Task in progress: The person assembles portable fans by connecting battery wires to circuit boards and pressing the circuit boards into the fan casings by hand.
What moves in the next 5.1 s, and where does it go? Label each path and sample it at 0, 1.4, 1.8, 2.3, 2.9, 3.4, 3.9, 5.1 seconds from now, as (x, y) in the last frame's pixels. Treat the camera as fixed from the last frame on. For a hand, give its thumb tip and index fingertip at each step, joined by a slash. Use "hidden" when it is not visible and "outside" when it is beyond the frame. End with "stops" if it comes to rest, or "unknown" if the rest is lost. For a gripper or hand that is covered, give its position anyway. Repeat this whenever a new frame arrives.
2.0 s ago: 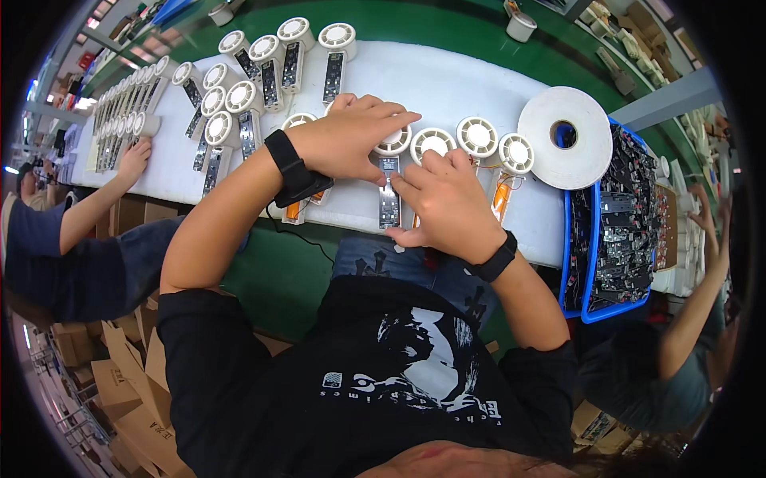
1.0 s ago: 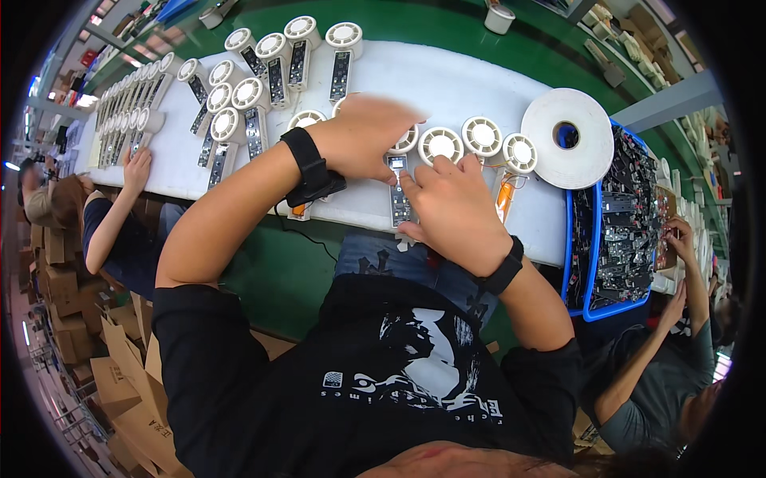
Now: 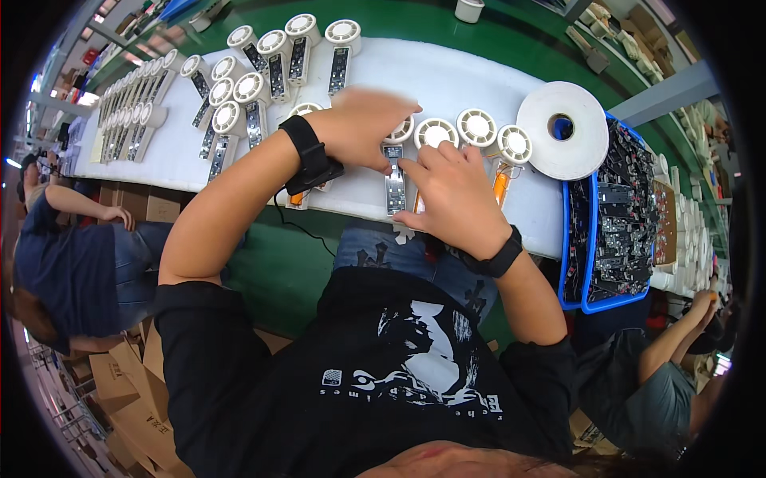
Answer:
white handheld fan: (395, 160) (385, 150) (373, 144) (171, 145) (178, 143) stops
white handheld fan: (590, 51) (590, 51) (590, 51) (590, 51) (590, 51) (532, 24) (457, 66) (449, 75)
white handheld fan: (469, 8) (469, 8) (469, 8) (469, 8) (469, 8) (469, 8) (469, 8) (401, 55)
left hand: (380, 172)/(417, 110) (405, 207)/(400, 187) (386, 198)/(386, 185) (184, 153)/(180, 151) (354, 205)/(366, 199) (404, 235)/(403, 222) (400, 234)/(403, 227) (299, 284)/(325, 240)
right hand: (406, 218)/(406, 170) (436, 197)/(439, 191) (441, 204)/(445, 198) (443, 201)/(444, 191) (526, 65)/(535, 67) (530, 22)/(554, 21) (485, 61)/(461, 47) (397, 43)/(434, 44)

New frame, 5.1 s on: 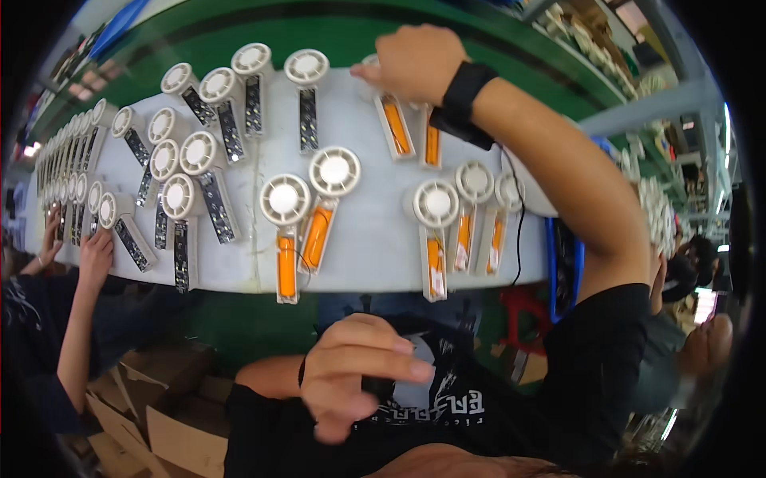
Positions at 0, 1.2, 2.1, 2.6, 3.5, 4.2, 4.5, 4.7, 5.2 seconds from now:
white handheld fan: (436, 233) (453, 235) (433, 230) stops
left hand: (366, 427)/(390, 393) (447, 322)/(463, 299) (397, 270)/(406, 244) (402, 273)/(403, 243) (393, 272)/(400, 249) (397, 264)/(403, 242) (399, 268)/(406, 242) (401, 269)/(406, 244) unknown
right hand: (367, 80)/(407, 77) (614, 301)/(622, 293) (426, 261)/(426, 245) (424, 259)/(424, 247) (448, 275)/(448, 258) (423, 253)/(424, 243) (424, 251)/(426, 245) (423, 255)/(427, 247) (427, 253)/(426, 236)

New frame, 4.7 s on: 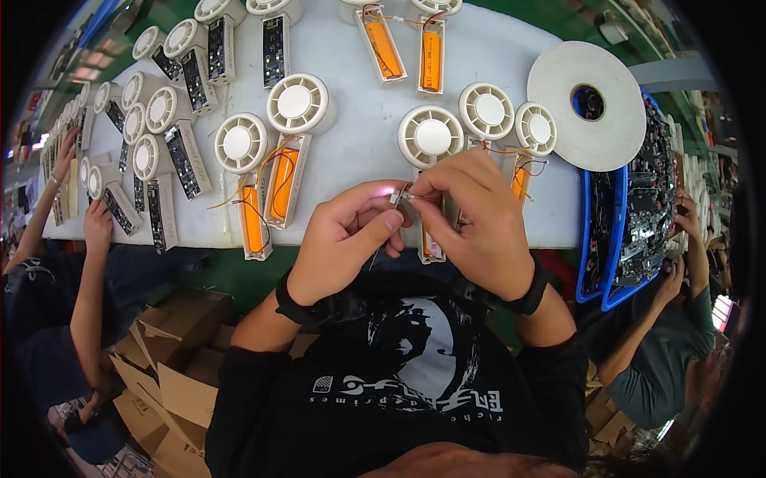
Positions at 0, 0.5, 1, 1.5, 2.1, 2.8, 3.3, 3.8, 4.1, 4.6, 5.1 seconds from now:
white handheld fan: (431, 167) (431, 167) (431, 167) (431, 167) (431, 167) (431, 167) (431, 167) (434, 184) (428, 190) (433, 182) (435, 185)
black circuit board: (385, 222) (387, 221) (389, 220) (392, 222) (390, 222) (384, 233) (397, 238) (470, 218) (476, 212) (441, 224) (465, 213)
right hand: (422, 203)/(424, 193) (427, 201)/(424, 179) (424, 205)/(424, 193) (430, 205)/(427, 192) (430, 210)/(424, 196) (429, 212)/(420, 190) (431, 234)/(424, 208) (474, 232)/(479, 209) (448, 233)/(467, 217) (433, 243)/(458, 226) (452, 241)/(472, 212)

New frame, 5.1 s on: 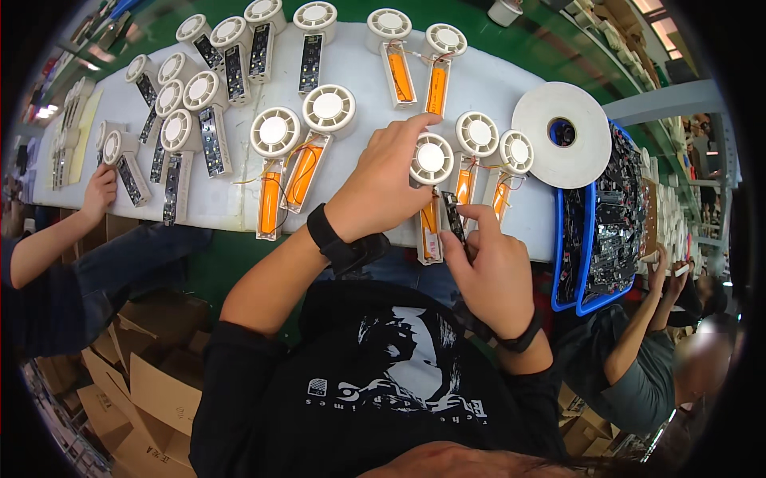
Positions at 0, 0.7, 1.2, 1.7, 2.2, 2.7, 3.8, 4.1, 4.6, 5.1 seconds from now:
white handheld fan: (430, 194) (428, 188) (415, 183) (422, 181) (243, 133) (234, 144) (236, 150) (238, 127) (239, 116) (239, 116)
black circuit board: (454, 219) (428, 215) (404, 217) (414, 202) (238, 182) (231, 173) (235, 181) (233, 154) (231, 142) (231, 142)
left hand: (422, 185)/(436, 127) (419, 210)/(413, 127) (410, 194)/(410, 121) (418, 228)/(390, 222) (265, 194)/(238, 188) (243, 190)/(221, 188) (231, 227)/(238, 181) (227, 202)/(236, 156) (239, 188)/(248, 158) (443, 233)/(455, 203)
right hand: (442, 242)/(460, 218) (422, 247)/(439, 208) (401, 259)/(418, 203) (475, 234)/(472, 225) (526, 227)/(521, 219) (508, 223)/(504, 214) (501, 217)/(495, 209) (501, 217)/(497, 209) (516, 228)/(512, 221) (532, 231)/(545, 209)

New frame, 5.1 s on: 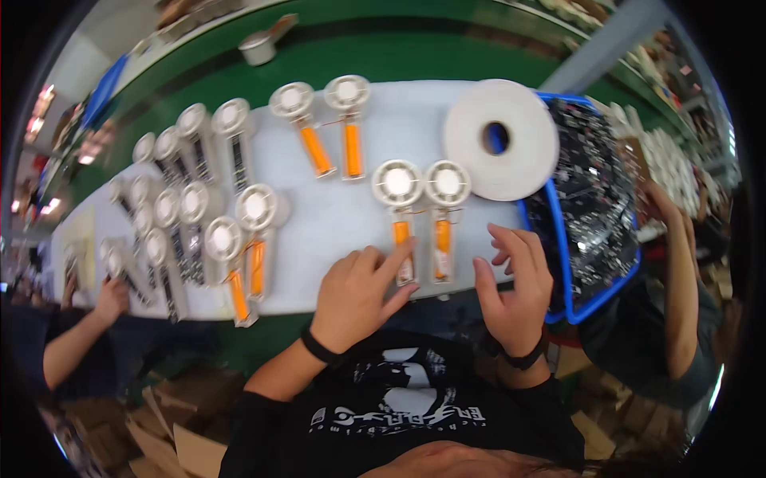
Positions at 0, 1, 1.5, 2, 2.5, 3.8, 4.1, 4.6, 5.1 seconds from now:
white handheld fan: (401, 215) (387, 234) stops
black circuit board: hidden (584, 191) (560, 284) (501, 321) (386, 326) (357, 277) (357, 283) stops
left hand: (403, 284)/(403, 253) (383, 298)/(394, 278) (307, 276)/(309, 260) (302, 268)/(308, 255) (370, 317)/(384, 311) (364, 273)/(366, 242) (362, 278)/(368, 249) (363, 287)/(373, 257) (358, 273)/(367, 246)
right hand: (490, 259)/(497, 231) (604, 212)/(602, 198) (561, 296)/(563, 267) (478, 356)/(491, 337) (392, 368)/(386, 348) (386, 259)/(381, 247) (389, 261)/(379, 244) (397, 269)/(377, 255) (402, 248)/(398, 231)

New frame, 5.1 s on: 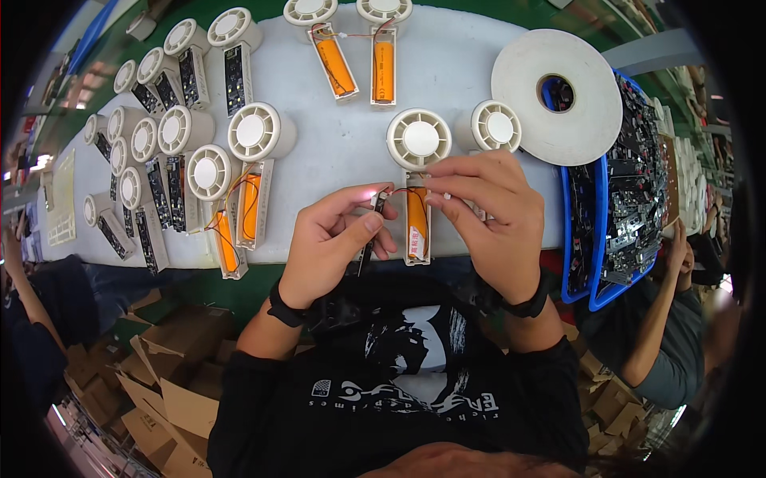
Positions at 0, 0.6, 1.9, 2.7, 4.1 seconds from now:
white handheld fan: (418, 177) (418, 177) (418, 177) (418, 177) (402, 194)
black circuit board: (371, 232) (372, 231) (373, 237) (455, 208) (453, 204)
left hand: (376, 218)/(388, 186) (378, 219)/(389, 184) (383, 227)/(395, 196) (404, 227)/(456, 176) (394, 212)/(428, 149)
right hand: (435, 196)/(434, 176) (412, 205)/(403, 188) (410, 210)/(401, 192) (462, 240)/(463, 211) (421, 237)/(442, 212)

